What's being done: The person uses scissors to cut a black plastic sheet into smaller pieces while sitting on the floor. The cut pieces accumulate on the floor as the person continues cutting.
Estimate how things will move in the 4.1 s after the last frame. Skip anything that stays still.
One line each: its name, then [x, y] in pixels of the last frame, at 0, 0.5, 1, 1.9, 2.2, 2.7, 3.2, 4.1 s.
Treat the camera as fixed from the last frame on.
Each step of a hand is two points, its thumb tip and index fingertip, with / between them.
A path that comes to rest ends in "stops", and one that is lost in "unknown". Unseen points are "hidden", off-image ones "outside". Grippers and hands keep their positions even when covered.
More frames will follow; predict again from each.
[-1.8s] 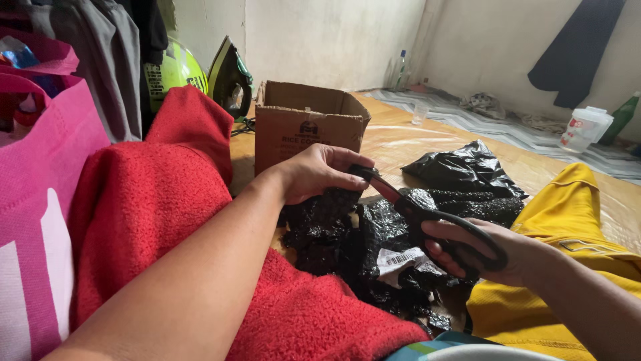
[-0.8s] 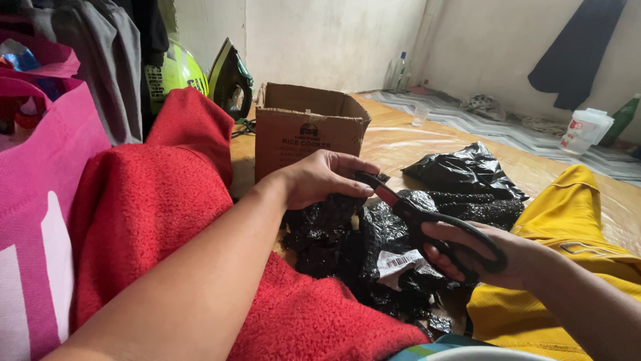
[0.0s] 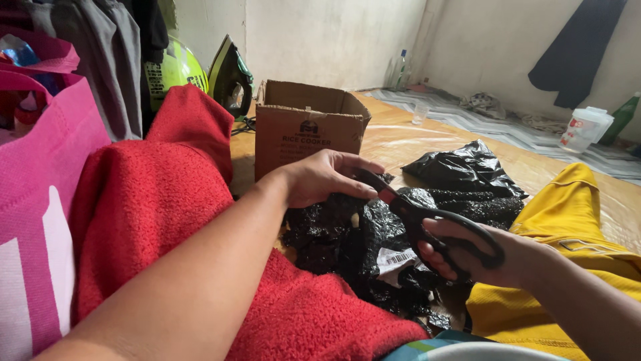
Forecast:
black-handled scissors: [413, 215] [423, 188] [417, 209] [415, 212] [413, 214] [411, 216] stops
small black plastic piece: [356, 193] [362, 203] [353, 187] [345, 178] [349, 183] [351, 183] [352, 182] [356, 189]
left hand: [369, 194]/[383, 174] [373, 213]/[387, 189] [361, 186]/[349, 167] [355, 173]/[363, 158] [357, 182]/[370, 168] [357, 184]/[373, 168] [358, 182]/[375, 165] [368, 187]/[383, 171]
right hand: [431, 224]/[431, 249] [441, 195]/[426, 223] [434, 220]/[432, 248] [434, 228]/[429, 252] [431, 227]/[431, 252] [427, 228]/[429, 248] [422, 228]/[425, 247] [421, 233]/[421, 250]

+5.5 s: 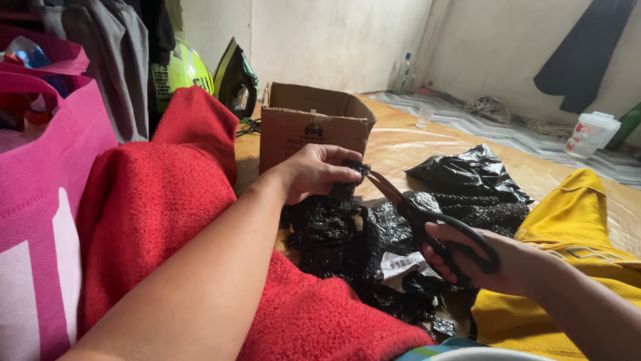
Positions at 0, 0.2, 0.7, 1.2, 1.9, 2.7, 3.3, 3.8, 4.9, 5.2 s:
black-handled scissors: [416, 216] [416, 217] [417, 217] [416, 222] [411, 219] [420, 222] [415, 226] [417, 226] [421, 208] [431, 204]
small black plastic piece: [351, 175] [352, 171] [352, 173] [355, 187] [356, 205] [349, 188] [352, 186] [360, 188] [343, 187] hidden
left hand: [357, 175]/[361, 160] [355, 173]/[362, 154] [354, 176]/[361, 162] [356, 192]/[371, 179] [367, 209]/[387, 195] [351, 177]/[353, 177] [351, 183]/[357, 178] [358, 200]/[371, 183] [352, 173]/[349, 173] [357, 157]/[350, 172]
right hand: [431, 228]/[431, 251] [433, 229]/[430, 251] [434, 229]/[429, 254] [433, 234]/[438, 259] [427, 234]/[429, 255] [438, 234]/[437, 256] [431, 238]/[433, 262] [434, 238]/[433, 261] [435, 216]/[434, 244] [448, 216]/[443, 237]

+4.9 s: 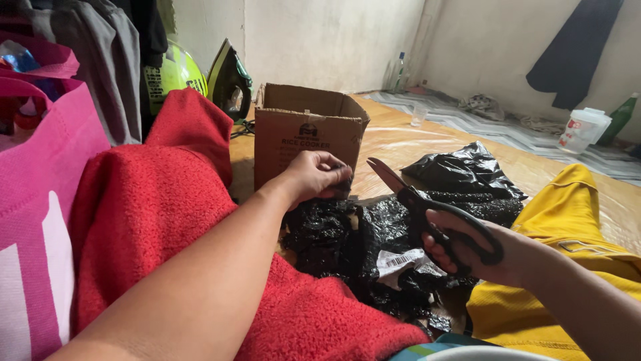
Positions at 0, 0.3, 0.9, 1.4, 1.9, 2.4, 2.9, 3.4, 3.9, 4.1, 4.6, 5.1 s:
black-handled scissors: [419, 206] [429, 201] [458, 197] [452, 202] [448, 199] [476, 169] [536, 174] [521, 191] [384, 221] [381, 230] [383, 223] [381, 224]
black bubble wrap sheet with white label: [393, 250] [393, 250] [404, 227] [372, 139] [409, 136] [393, 182] [423, 181] [367, 225] [337, 208] [340, 208] [344, 217] [344, 215]
left hand: [350, 171]/[347, 171] [354, 155]/[348, 170] [379, 203]/[376, 204] [354, 162]/[365, 160] [397, 211]/[407, 192] [322, 122]/[353, 164] [345, 174]/[337, 162] [350, 197]/[341, 183] [333, 186]/[314, 165] [332, 185]/[319, 162] [349, 194]/[327, 172] [353, 192]/[344, 172]
right hand: [433, 213]/[433, 242] [446, 213]/[442, 235] [460, 206]/[449, 212] [442, 211]/[438, 219] [435, 193]/[431, 198] [451, 205]/[458, 194] [499, 186]/[507, 186] [498, 182]/[498, 191] [396, 226]/[388, 264] [391, 230]/[386, 264] [394, 213]/[386, 256] [396, 220]/[385, 256]

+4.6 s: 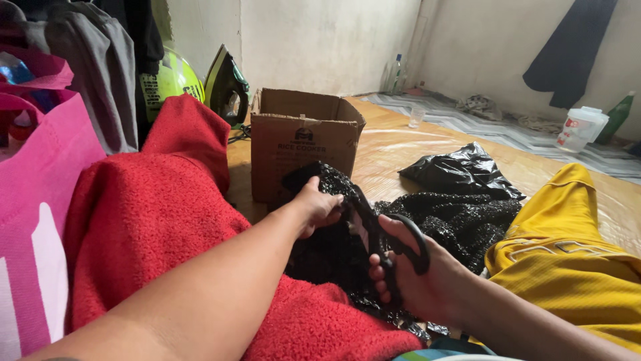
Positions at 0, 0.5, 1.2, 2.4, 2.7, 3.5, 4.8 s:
left hand: [343, 199]/[321, 178] [347, 198]/[338, 178] [353, 198]/[341, 169] [369, 207]/[360, 171] [369, 208]/[359, 178] [368, 196]/[345, 164] [355, 186]/[338, 159]
right hand: [387, 219]/[380, 262] [389, 225]/[379, 262] [386, 221]/[375, 247] [394, 215]/[383, 236] [388, 223]/[384, 251] [397, 210]/[380, 241] [390, 202]/[371, 250]

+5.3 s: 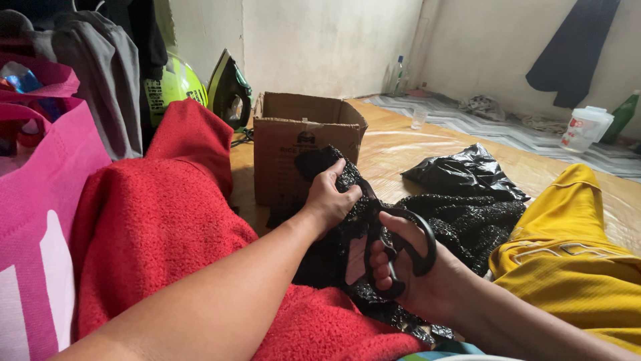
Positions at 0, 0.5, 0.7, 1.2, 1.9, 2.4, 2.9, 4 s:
black-handled scissors: [383, 221] [394, 215] [396, 214] [381, 218] [379, 220] [381, 224] [405, 204] [402, 203]
black bubble wrap sheet with white label: [353, 219] [360, 223] [364, 222] [347, 219] [349, 217] [355, 215] [377, 203] [380, 230]
left hand: [359, 187]/[341, 160] [374, 197]/[355, 166] [379, 196]/[359, 159] [345, 169]/[340, 152] [346, 175]/[341, 153] [355, 168]/[334, 146] [378, 211]/[369, 188] [360, 191]/[378, 194]
right hand: [384, 212]/[375, 239] [406, 208]/[391, 238] [396, 213]/[395, 234] [389, 217]/[378, 254] [390, 211]/[372, 247] [387, 215]/[375, 239] [413, 198]/[394, 219] [390, 226]/[403, 240]

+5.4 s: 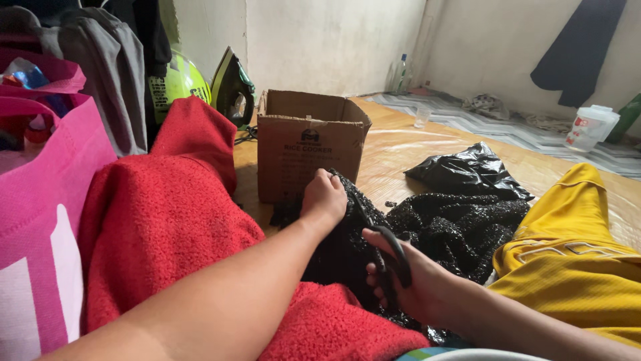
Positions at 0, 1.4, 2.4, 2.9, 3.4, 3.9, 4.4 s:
black-handled scissors: [381, 246] [374, 214] [365, 211] [368, 204] [364, 210] [374, 214] [367, 223]
black bubble wrap sheet with white label: [353, 236] [350, 232] [343, 221] [345, 220] [344, 222] [347, 224] [340, 221]
left hand: [336, 175]/[331, 181] [342, 169]/[330, 176] [325, 155]/[316, 160] [332, 156]/[330, 165] [330, 157]/[330, 165] [330, 151]/[327, 169] [331, 159]/[314, 160]
right hand: [371, 234]/[376, 261] [374, 199]/[372, 228] [369, 199]/[359, 232] [373, 188]/[357, 222] [362, 196]/[357, 229] [369, 206]/[371, 232] [364, 209]/[360, 248]

